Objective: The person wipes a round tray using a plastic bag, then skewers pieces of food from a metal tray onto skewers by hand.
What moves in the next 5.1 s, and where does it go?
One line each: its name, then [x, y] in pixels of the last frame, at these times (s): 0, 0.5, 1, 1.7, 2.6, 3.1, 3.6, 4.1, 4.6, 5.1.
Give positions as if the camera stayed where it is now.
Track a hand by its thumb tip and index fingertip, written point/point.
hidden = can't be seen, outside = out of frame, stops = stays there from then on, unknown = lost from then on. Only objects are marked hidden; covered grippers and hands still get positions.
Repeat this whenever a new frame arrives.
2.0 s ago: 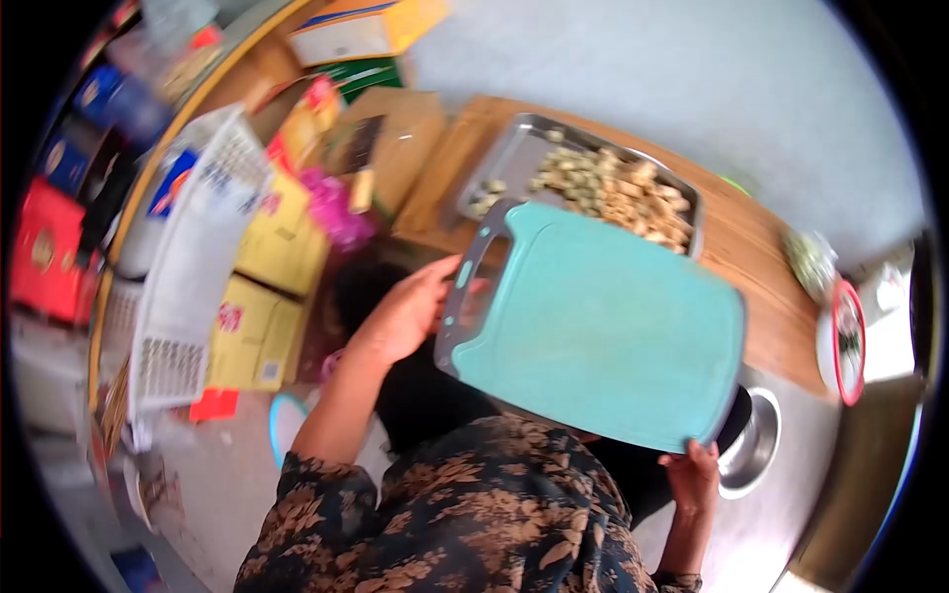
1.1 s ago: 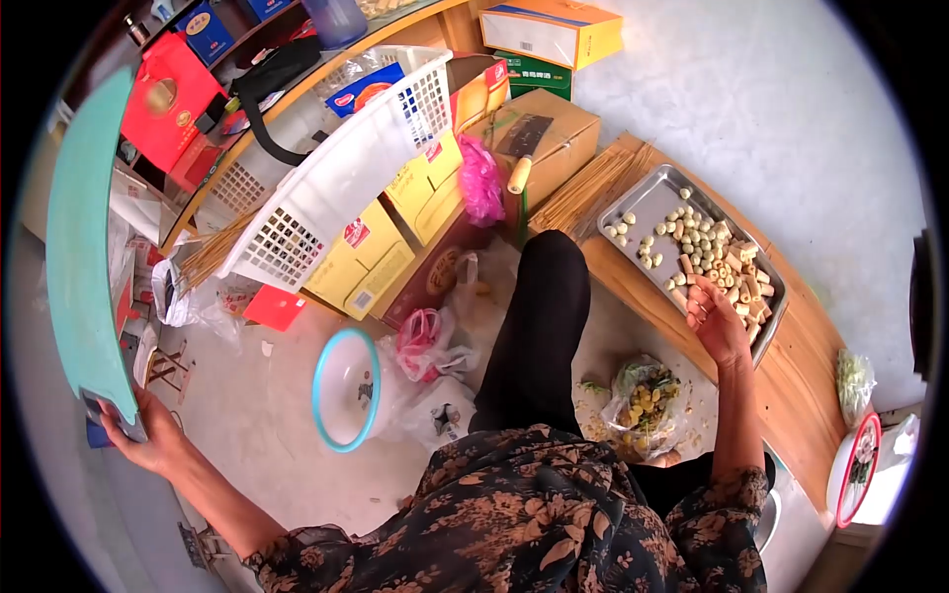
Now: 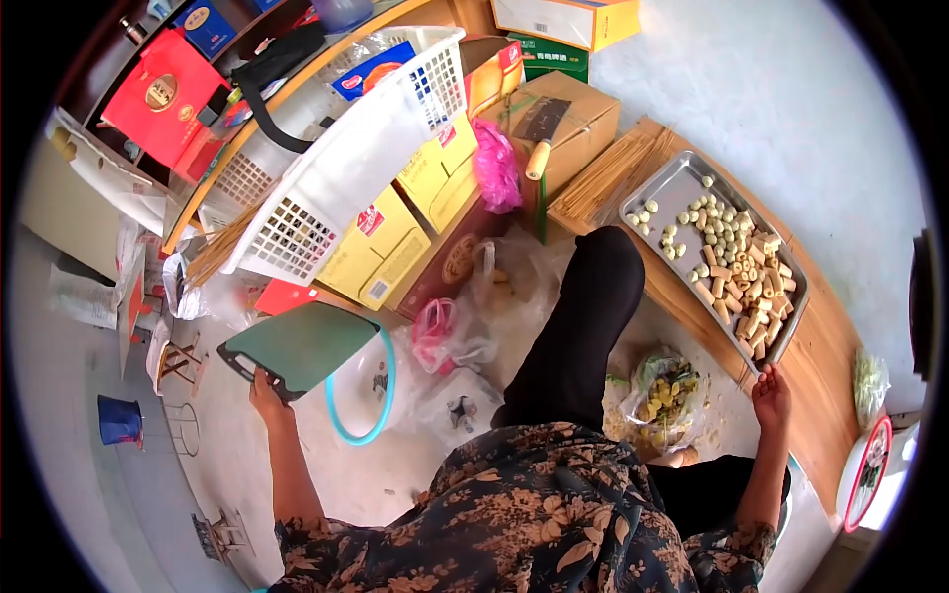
teal cutting board: [301, 347] [355, 314] hidden hidden hidden hidden hidden hidden hidden hidden
round steel basin: [770, 530] [770, 530] [770, 530] [770, 530] [770, 530] [773, 534] [702, 554] [690, 552] [768, 532] [768, 532]
left hand: [258, 367]/[265, 362] [315, 299]/[319, 299] [481, 251]/[479, 255] [603, 288]/[598, 295] [556, 272]/[554, 285] [537, 268]/[539, 284] [508, 221]/[510, 237] [681, 193]/[678, 185] [705, 300]/[687, 311] [710, 288]/[707, 296]
right hand: [776, 369]/[772, 362] [783, 386]/[777, 378] [820, 436]/[818, 428] [726, 540]/[727, 535] [727, 539]/[718, 537] [735, 544]/[733, 537] [654, 565]/[654, 559] [641, 565]/[635, 555] [774, 566]/[777, 560] [806, 362]/[802, 358]

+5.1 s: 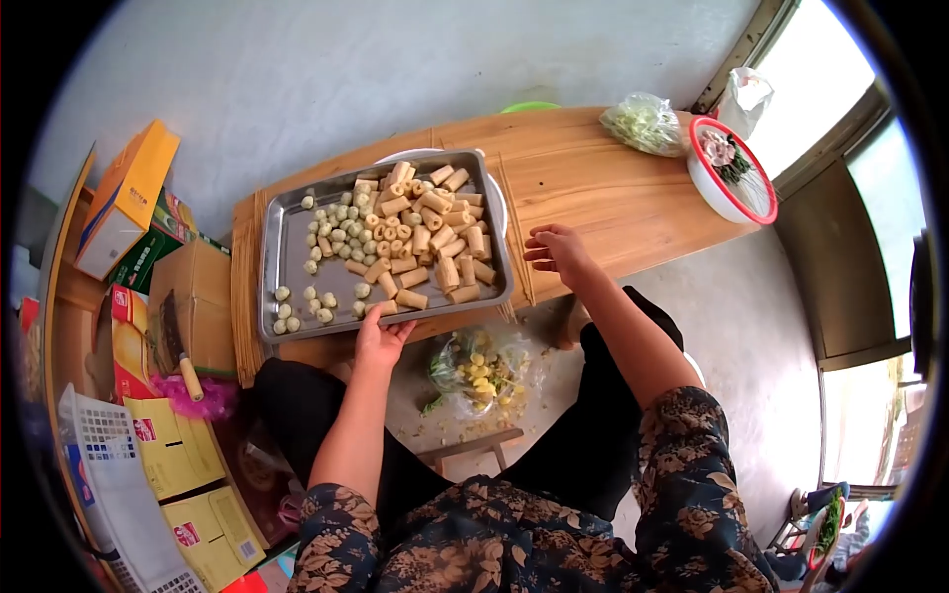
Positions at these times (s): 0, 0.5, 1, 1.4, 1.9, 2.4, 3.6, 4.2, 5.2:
rectangular metal tray of food: [385, 242] [380, 246] [357, 224] [319, 229] [329, 238] [333, 244] [332, 260] stops
round floral tray: [494, 200] [492, 202] [487, 213] [483, 193] [626, 202] [617, 203] stops
bunch of bamboo skewers: [513, 245] [513, 245] [513, 245] [513, 245] [513, 245] [513, 245] [513, 245] [513, 245] [499, 188]
left hand: [379, 302]/[389, 303] [372, 304]/[381, 299] [328, 305]/[334, 294] [301, 315]/[305, 304] [316, 318]/[319, 307] [316, 324]/[321, 314] [302, 331]/[311, 324] [302, 327]/[311, 320] [296, 331]/[303, 327]
right hand: [539, 233]/[533, 233] [514, 233]/[510, 241] [501, 231]/[503, 233] [550, 214]/[545, 218] [671, 249]/[668, 249] [628, 264]/[623, 271] [530, 172]/[530, 171] [488, 145]/[490, 143] [440, 207]/[453, 183]

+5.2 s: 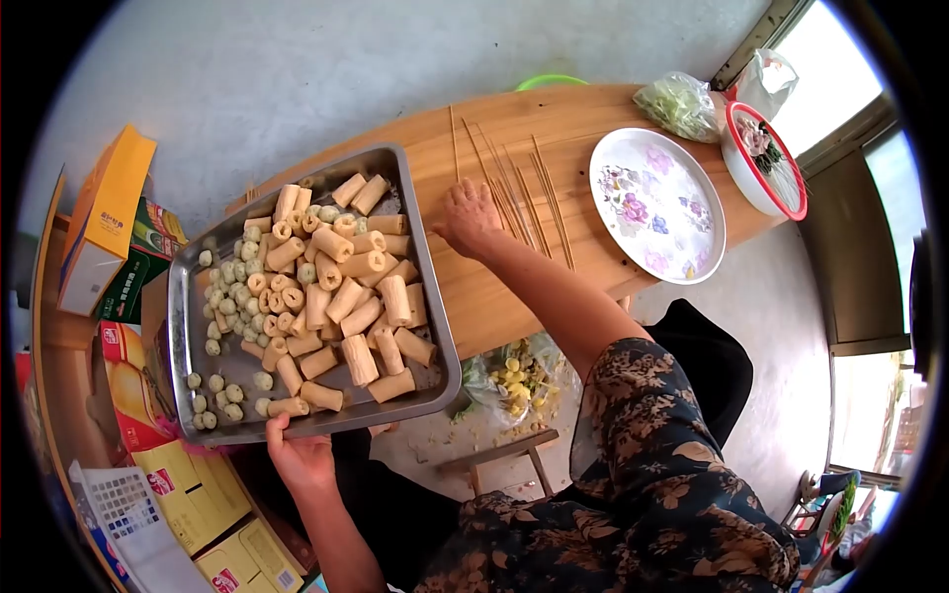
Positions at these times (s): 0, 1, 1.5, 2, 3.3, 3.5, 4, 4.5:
rectangular metal tray of food: [311, 299] [324, 298] [344, 290] stops
bunch of bamboo skewers: [507, 190] [495, 208] [474, 193] hidden [418, 330] stops
left hand: [277, 414]/[286, 403] [268, 407]/[280, 400] [264, 400]/[285, 383] [272, 398]/[326, 423] [182, 402]/[179, 406] [176, 403]/[174, 408] [179, 410]/[183, 413] [186, 417]/[186, 424]
right hand: [435, 224]/[449, 190] [484, 294]/[475, 265] [501, 246]/[487, 219] [452, 427]/[442, 396] [405, 521]/[400, 502] [404, 522]/[399, 505] [398, 526]/[394, 510] [389, 533]/[388, 517]

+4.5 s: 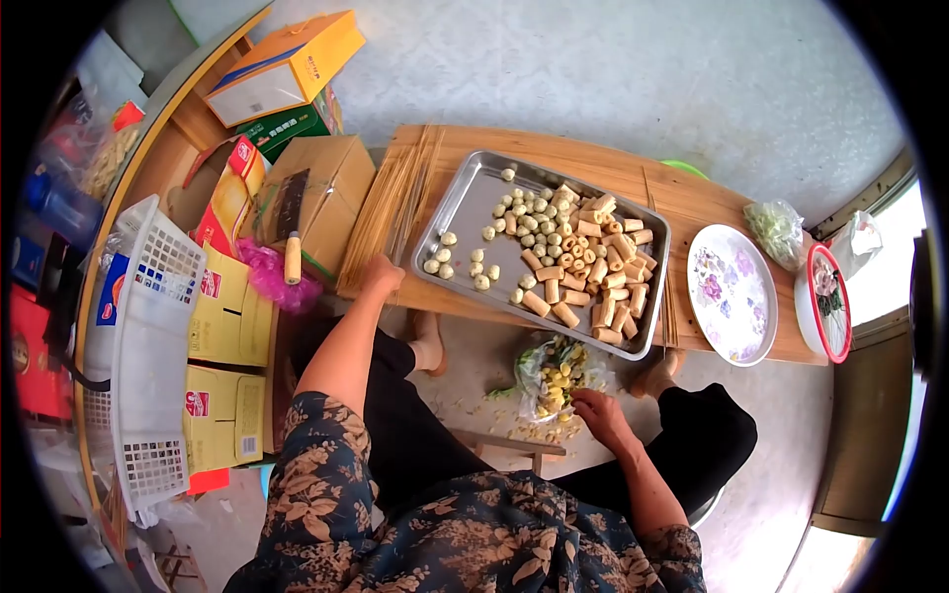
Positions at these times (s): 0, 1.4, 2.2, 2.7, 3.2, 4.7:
bunch of metal skewers: [406, 211] [394, 249] [388, 254] [394, 253] [398, 261] [676, 271]
left hand: [393, 272]/[389, 278] [387, 313]/[396, 327] [400, 329]/[406, 349] [383, 309]/[378, 314] [410, 337]/[397, 350] [413, 301]/[417, 300]
right hand: [578, 405]/[577, 396] [433, 337]/[426, 331] [395, 306]/[387, 312] [408, 314]/[401, 322] [407, 328]/[403, 335] [666, 309]/[665, 311]

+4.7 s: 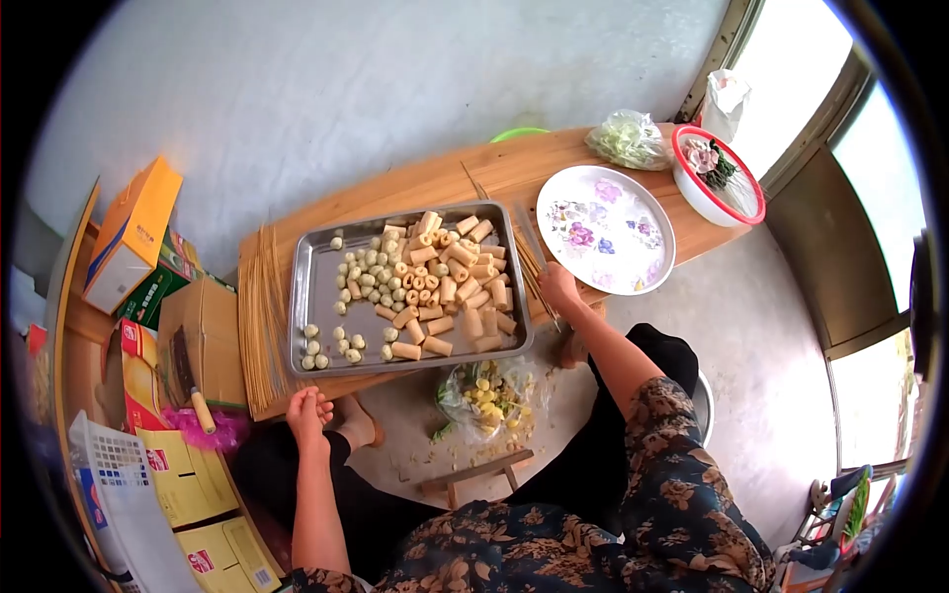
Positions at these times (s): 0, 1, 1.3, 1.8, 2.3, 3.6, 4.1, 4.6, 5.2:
round floral tray: [605, 230] [606, 226] [604, 226] [622, 212] [532, 221] [522, 274] [511, 265] [472, 298] [455, 380]
bunch of metal skewers: [529, 237] [536, 264] [536, 264] [536, 264] hidden hidden hidden hidden hidden
left hand: [310, 391]/[314, 388] [340, 377]/[347, 378] [361, 380]/[368, 380] [372, 384]/[379, 382] [434, 327]/[432, 298] [222, 363]/[249, 306] [215, 385]/[246, 318] [201, 403]/[221, 347] [216, 407]/[247, 347]
right hand: [540, 275]/[542, 277] [604, 276]/[595, 292] [627, 278]/[615, 284] [644, 281]/[642, 267] [632, 311]/[635, 286] [671, 316]/[658, 297] [657, 298]/[650, 280] [657, 316]/[650, 273] [709, 544]/[704, 405]

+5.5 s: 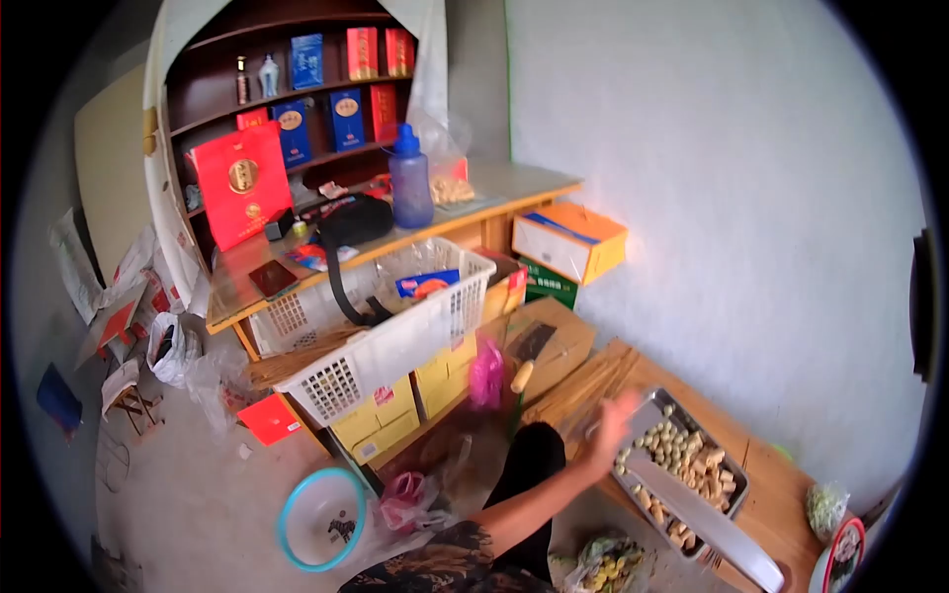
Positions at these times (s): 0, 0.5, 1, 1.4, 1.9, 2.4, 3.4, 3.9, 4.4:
round floral tray: [703, 519] [729, 531] [748, 510] [735, 515] [725, 512] [707, 487] [688, 523] [696, 505] [699, 506]
pink plastic bag: [486, 372] [486, 372] [488, 365] [485, 367] [474, 399] [497, 364] [619, 523] [672, 492] [737, 510]
left hand: [603, 395]/[637, 392] [606, 419]/[622, 421] [499, 379]/[486, 367] [495, 370]/[483, 348] [458, 384]/[456, 384] [484, 357]/[500, 344] [648, 474]/[648, 469] [663, 463]/[664, 467] [660, 462]/[661, 466]
right hand: outside/[794, 570] [784, 585]/[793, 572] [773, 576]/[772, 568] [760, 575]/[761, 566] [752, 572]/[751, 565] [739, 551]/[737, 548] [724, 575]/[719, 571] [661, 530]/[679, 505] [733, 513]/[744, 504]

